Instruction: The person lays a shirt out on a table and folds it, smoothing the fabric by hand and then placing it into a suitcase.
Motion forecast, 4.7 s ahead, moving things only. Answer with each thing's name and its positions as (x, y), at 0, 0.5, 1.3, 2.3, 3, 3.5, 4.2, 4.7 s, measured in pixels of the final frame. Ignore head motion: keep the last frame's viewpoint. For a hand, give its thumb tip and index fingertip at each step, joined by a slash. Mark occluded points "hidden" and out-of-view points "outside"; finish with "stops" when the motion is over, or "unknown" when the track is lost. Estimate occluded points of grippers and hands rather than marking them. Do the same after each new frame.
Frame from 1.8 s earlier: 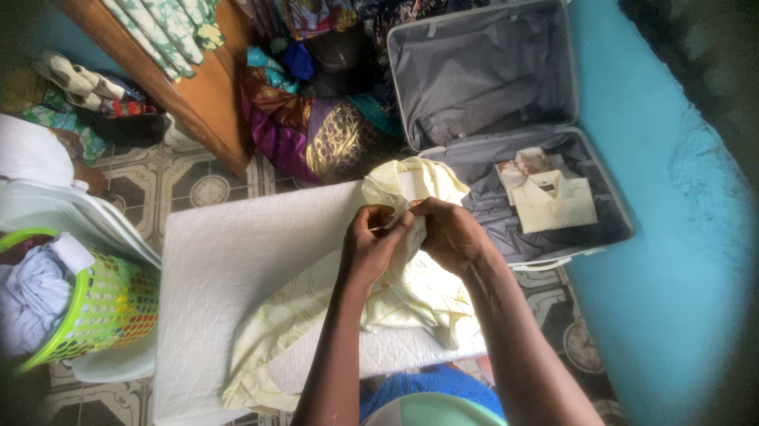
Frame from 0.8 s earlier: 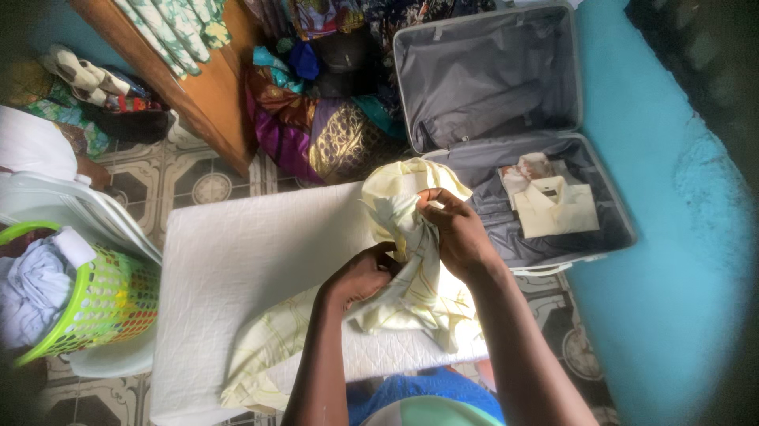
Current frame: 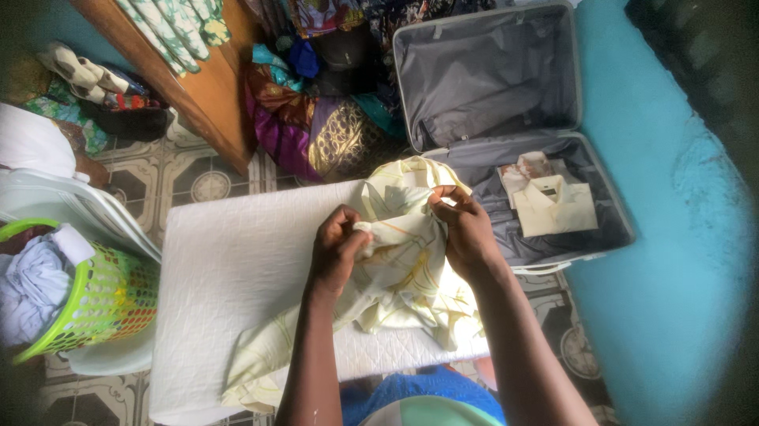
left hand: (369, 231)/(363, 227) (372, 223)/(377, 217) (391, 223)/(382, 215) (383, 217)/(375, 224) (377, 214)/(378, 212) (383, 211)/(390, 218) (378, 208)/(390, 211) (378, 207)/(390, 220)
right hand: (433, 196)/(431, 193) (416, 211)/(405, 210) (408, 217)/(400, 219) (417, 212)/(424, 213) (401, 214)/(394, 205) (392, 215)/(396, 208) (389, 217)/(393, 206) (388, 220)/(390, 211)

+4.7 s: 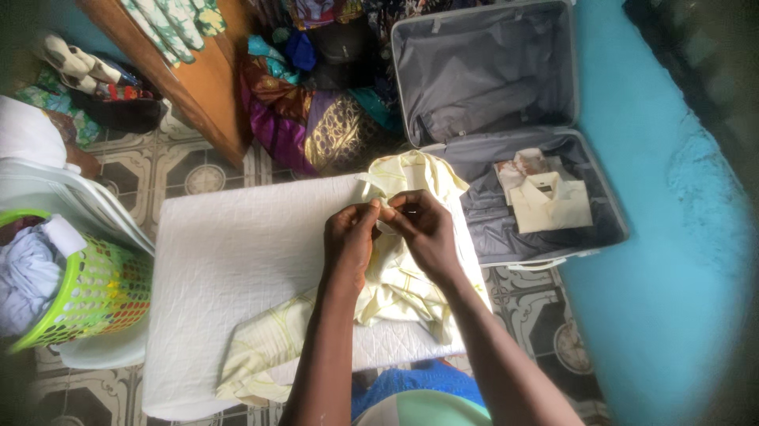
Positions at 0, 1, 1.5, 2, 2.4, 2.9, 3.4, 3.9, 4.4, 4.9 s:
left hand: (377, 201)/(390, 214) (391, 218)/(392, 216) (383, 233)/(387, 211) (400, 239)/(380, 202) (406, 244)/(394, 238) (370, 225)/(376, 218) (373, 211)/(379, 210) (371, 201)/(380, 197) (397, 214)/(382, 201) (365, 227)/(365, 232)
right hand: (388, 214)/(390, 205) (389, 238)/(389, 190) (387, 236)/(402, 218) (395, 221)/(402, 207) (430, 192)/(422, 196) (427, 205)/(413, 207) (392, 241)/(393, 197) (409, 208)/(398, 210) (396, 215)/(392, 217) (428, 196)/(420, 201)

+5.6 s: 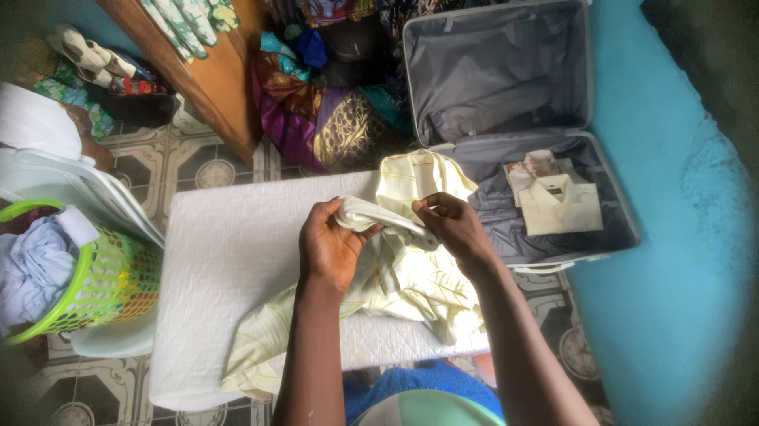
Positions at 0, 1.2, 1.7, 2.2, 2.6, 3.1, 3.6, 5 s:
cream shirt with green and orange leaf pattern: (397, 272) (390, 275) (389, 277) (393, 256) (396, 268) (391, 269) (395, 269) (418, 257)
left hand: (331, 201)/(348, 201) (384, 209)/(386, 217) (371, 207)/(358, 224) (351, 240)/(367, 224) (366, 239)/(373, 222) (360, 246)/(371, 227) (349, 237)/(364, 235) (353, 279)/(340, 259)
right hand: (414, 206)/(414, 215) (392, 240)/(385, 211) (396, 253)/(391, 242) (372, 313)/(365, 299) (415, 250)/(420, 237) (416, 244)/(424, 243) (434, 240)/(425, 222) (492, 189)/(479, 180)

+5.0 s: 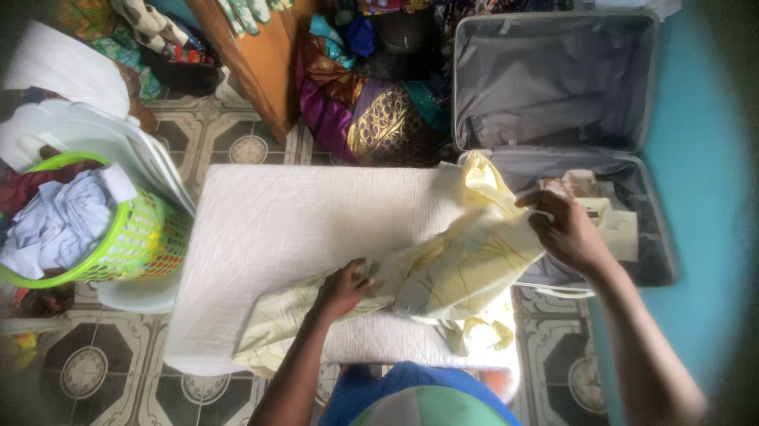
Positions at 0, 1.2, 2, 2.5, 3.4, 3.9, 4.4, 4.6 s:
cream shirt with green and orange leaf pattern: (445, 270) (458, 302) (529, 167) (454, 274) (577, 387) (494, 320) (296, 248) (273, 229)
left hand: (374, 281)/(363, 259) (422, 239)/(422, 235) outside (228, 231)/(222, 237) (272, 409)/(274, 391) (356, 405)/(359, 398) (185, 332)/(195, 333) (170, 305)/(181, 308)
right hand: (536, 214)/(523, 202) (560, 326)/(561, 323) outside (686, 208)/(661, 202) (524, 158)/(513, 152) (396, 124)/(392, 120) (243, 127)/(239, 126) (226, 110)/(222, 110)

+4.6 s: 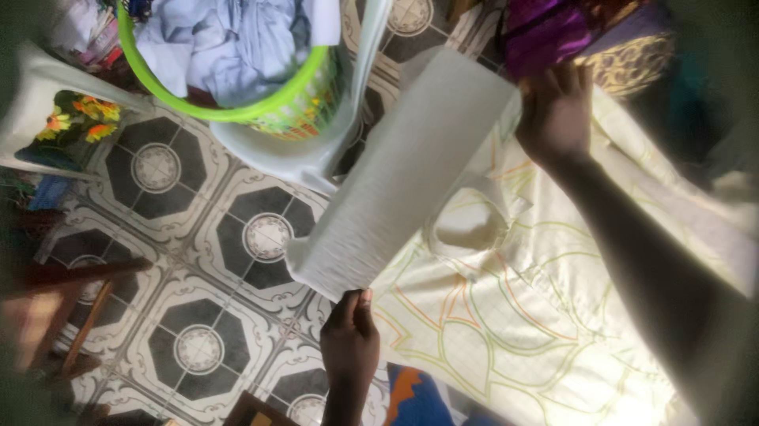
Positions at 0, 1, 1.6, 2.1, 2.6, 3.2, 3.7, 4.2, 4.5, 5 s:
cream shirt with green and orange leaf pattern: (546, 290) (485, 245) (508, 252) (521, 248) (492, 252) (485, 266) (526, 279) (537, 288) (545, 292) (529, 284)
left hand: (365, 294)/(368, 297) (338, 208)/(334, 199) (522, 155)/(516, 145) (547, 136)/(540, 129) (546, 411)/(530, 411) (515, 409)/(500, 419) outside (667, 396)/(668, 365) (668, 349)/(651, 336) (667, 404)/(672, 387)
right hand: (535, 94)/(528, 91) (693, 255)/(711, 250) (679, 236)/(689, 242) (718, 225)/(719, 234) (629, 423)/outside outside (651, 380)/(655, 369) (654, 372)/(652, 376) (653, 397)/(664, 389) (657, 368)/(657, 362)

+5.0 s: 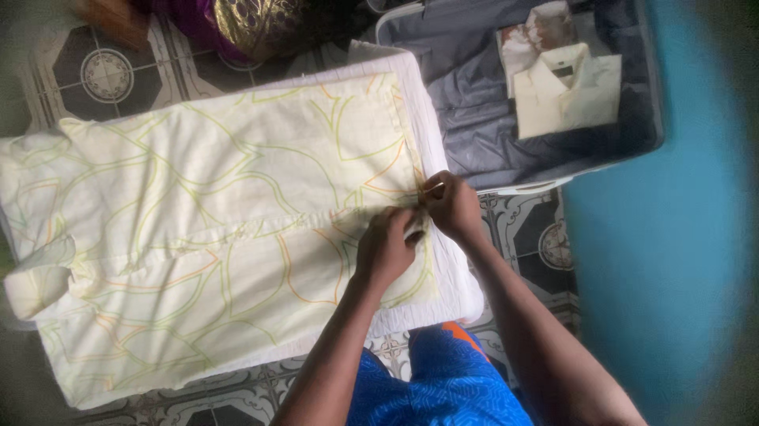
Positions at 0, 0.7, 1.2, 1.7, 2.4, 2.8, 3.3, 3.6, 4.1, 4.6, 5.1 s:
cream shirt with green and orange leaf pattern: (231, 231) (238, 221) (235, 225) (266, 227) (247, 202) (252, 190) (207, 213) (154, 214) (133, 235) (203, 208) (226, 207)
left hand: (418, 229)/(414, 212) (460, 291)/(435, 276) (434, 292)/(433, 286) (480, 293)/(463, 281) (114, 341)/(98, 349) (117, 323)/(127, 330) (123, 328)/(135, 330) (111, 328)/(126, 330) (95, 341)/(94, 342) (152, 295)/(116, 276) (148, 296)/(108, 281)
right hand: (424, 194)/(428, 188) (412, 182)/(438, 177) (402, 136)/(415, 142) (418, 123)/(427, 118) (448, 253)/(464, 264) (457, 241)/(466, 246) (125, 282)/(128, 276) (68, 260)/(90, 241) (50, 275)/(52, 257) (185, 307)/(178, 260) (379, 213)/(414, 182)

